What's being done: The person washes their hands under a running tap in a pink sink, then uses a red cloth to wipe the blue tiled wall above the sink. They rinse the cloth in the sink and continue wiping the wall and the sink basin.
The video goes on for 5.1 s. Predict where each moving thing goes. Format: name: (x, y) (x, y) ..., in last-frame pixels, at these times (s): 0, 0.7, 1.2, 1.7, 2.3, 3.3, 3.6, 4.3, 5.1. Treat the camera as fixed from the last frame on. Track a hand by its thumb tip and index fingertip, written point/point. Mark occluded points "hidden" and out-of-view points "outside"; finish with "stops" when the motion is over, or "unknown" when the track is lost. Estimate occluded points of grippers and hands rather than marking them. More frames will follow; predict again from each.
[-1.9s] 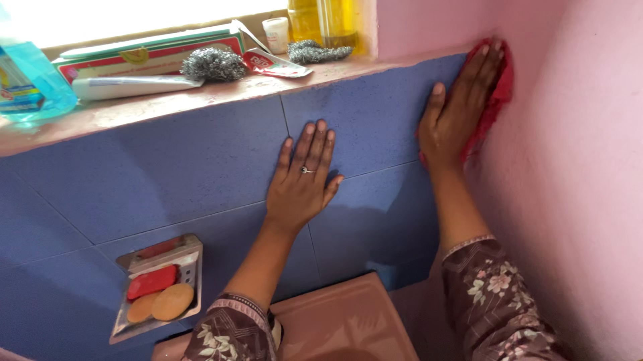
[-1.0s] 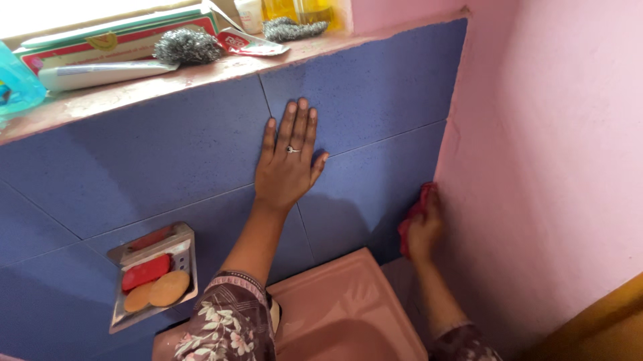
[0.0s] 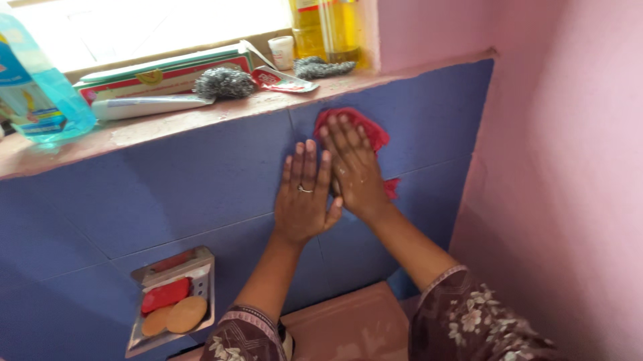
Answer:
red cloth: (357, 135) (439, 106) (342, 129) (378, 170) (348, 126) (331, 134) (388, 134) (373, 174) (458, 190)
right hand: (334, 162)/(328, 127) (397, 120)/(434, 91) (313, 157)/(321, 121) (358, 200)/(354, 174) (320, 161)/(327, 125) (309, 171)/(309, 136) (372, 173)/(367, 141) (342, 194)/(365, 166) (423, 201)/(452, 183)

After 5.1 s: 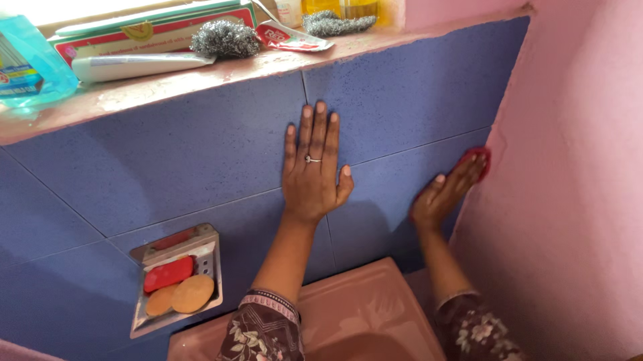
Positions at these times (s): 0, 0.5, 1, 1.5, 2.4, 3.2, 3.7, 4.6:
red cloth: (476, 163) (498, 97) (483, 144) (428, 305) outside outside outside outside
cream tap with black knob: hidden hidden hidden (288, 320) (303, 321) (287, 326) stops
left hand: (343, 160)/(332, 115) (342, 163)/(331, 118) (346, 166)/(333, 119) (323, 298)/(321, 268) (309, 279)/(296, 280) outside outside outside
right hand: (438, 175)/(470, 155) (447, 101)/(494, 80) (446, 163)/(475, 137) (437, 295)/(420, 267) outside outside outside outside

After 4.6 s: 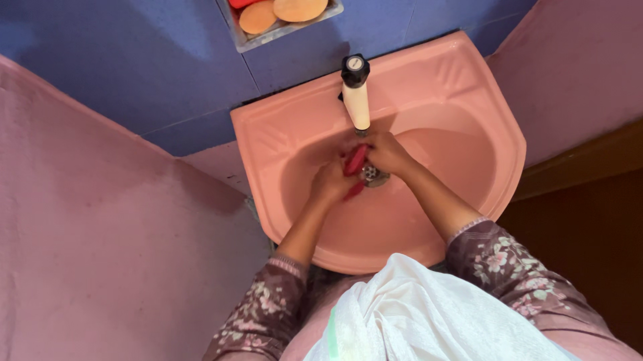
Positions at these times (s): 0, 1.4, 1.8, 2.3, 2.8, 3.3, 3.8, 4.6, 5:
red cloth: (355, 165) (367, 175) (359, 173) (352, 171) (351, 169) (370, 165) (388, 161) hidden hidden
cream tap with black knob: (356, 93) (356, 93) (352, 98) (344, 103) (341, 98) (351, 94) stops
left hand: (360, 176)/(349, 153) (367, 183)/(362, 181) (360, 184)/(361, 177) (358, 181)/(355, 179) (360, 179)/(359, 177) (388, 160)/(385, 158) (384, 159)/(380, 153) (393, 153)/(386, 150) (383, 153)/(385, 156)
right hand: (367, 153)/(352, 148) (369, 186)/(365, 174) (360, 81)/(339, 71) (327, 80)/(334, 75) (355, 106)/(349, 76) (393, 154)/(390, 144) (390, 163)/(384, 147) (401, 149)/(400, 143) (396, 161)/(400, 156)

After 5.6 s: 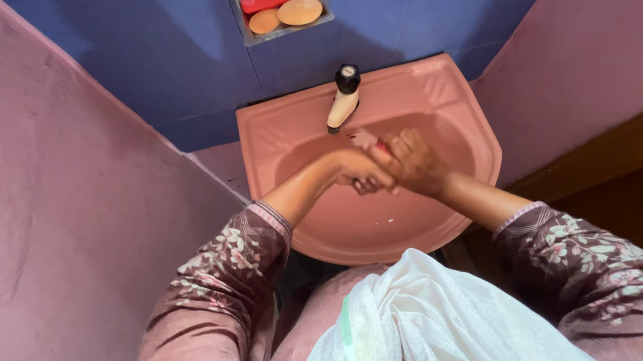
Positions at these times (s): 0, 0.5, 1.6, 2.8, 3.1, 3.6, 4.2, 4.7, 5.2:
red cloth: (381, 147) hidden (386, 150) (413, 127) (419, 129) (443, 48) outside outside outside
left hand: (391, 189)/(378, 173) (373, 145)/(373, 146) (368, 158)/(366, 141) (394, 114)/(394, 109) (417, 111)/(413, 93) (392, 58)/(395, 59) (377, 11)/(377, 7) (375, 21)/(377, 17) outside
right hand: (381, 163)/(368, 143) (384, 137)/(384, 134) (401, 150)/(389, 159) (451, 133)/(443, 116) (432, 124)/(430, 122) (472, 24)/(465, 6) outside outside (351, 7)/outside

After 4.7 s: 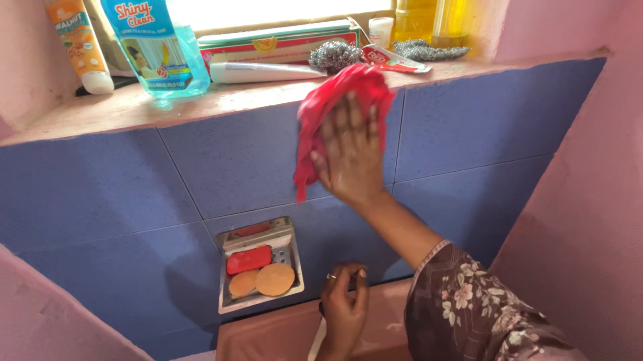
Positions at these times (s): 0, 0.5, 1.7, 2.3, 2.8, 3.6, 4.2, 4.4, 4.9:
red cloth: (340, 115) (357, 213) (459, 184) (380, 163) (344, 225) (354, 241) (381, 234) (400, 227) (434, 230)
left hand: (361, 273)/(363, 269) (386, 274)/(386, 262) (362, 256)/(359, 227) (372, 266)/(348, 232) (377, 272)/(357, 233) (371, 262)/(351, 229) (367, 260)/(348, 230) stops
right hand: (314, 153)/(328, 115) (340, 243)/(344, 221) (436, 190)/(468, 165) (349, 184)/(365, 150) (336, 258)/(322, 235) (345, 275)/(335, 253) (366, 256)/(360, 237) (385, 243)/(384, 223) (413, 230)/(450, 225)

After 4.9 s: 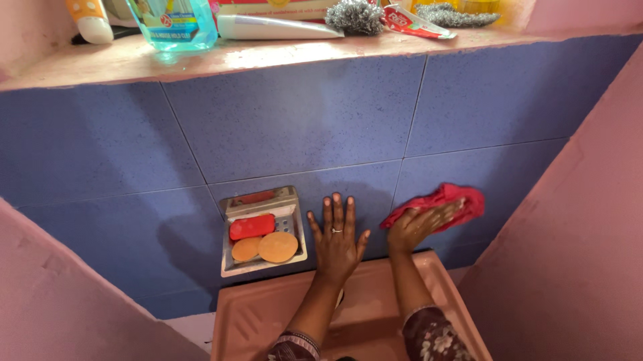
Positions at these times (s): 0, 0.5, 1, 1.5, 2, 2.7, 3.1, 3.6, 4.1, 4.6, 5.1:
red cloth: (440, 206) (397, 220) (474, 137) (458, 202) (479, 140) (506, 212) (466, 276) (457, 265) (450, 253) (387, 260) (422, 251)
right hand: (419, 205)/(457, 201) (356, 231)/(384, 210) (441, 144)/(480, 117) (441, 194)/(478, 193) (442, 148)/(489, 120) (486, 214)/(508, 203) (461, 264)/(466, 262) (444, 251)/(443, 254) (440, 235)/(440, 235) (364, 275)/(368, 268) (423, 259)/(424, 248)

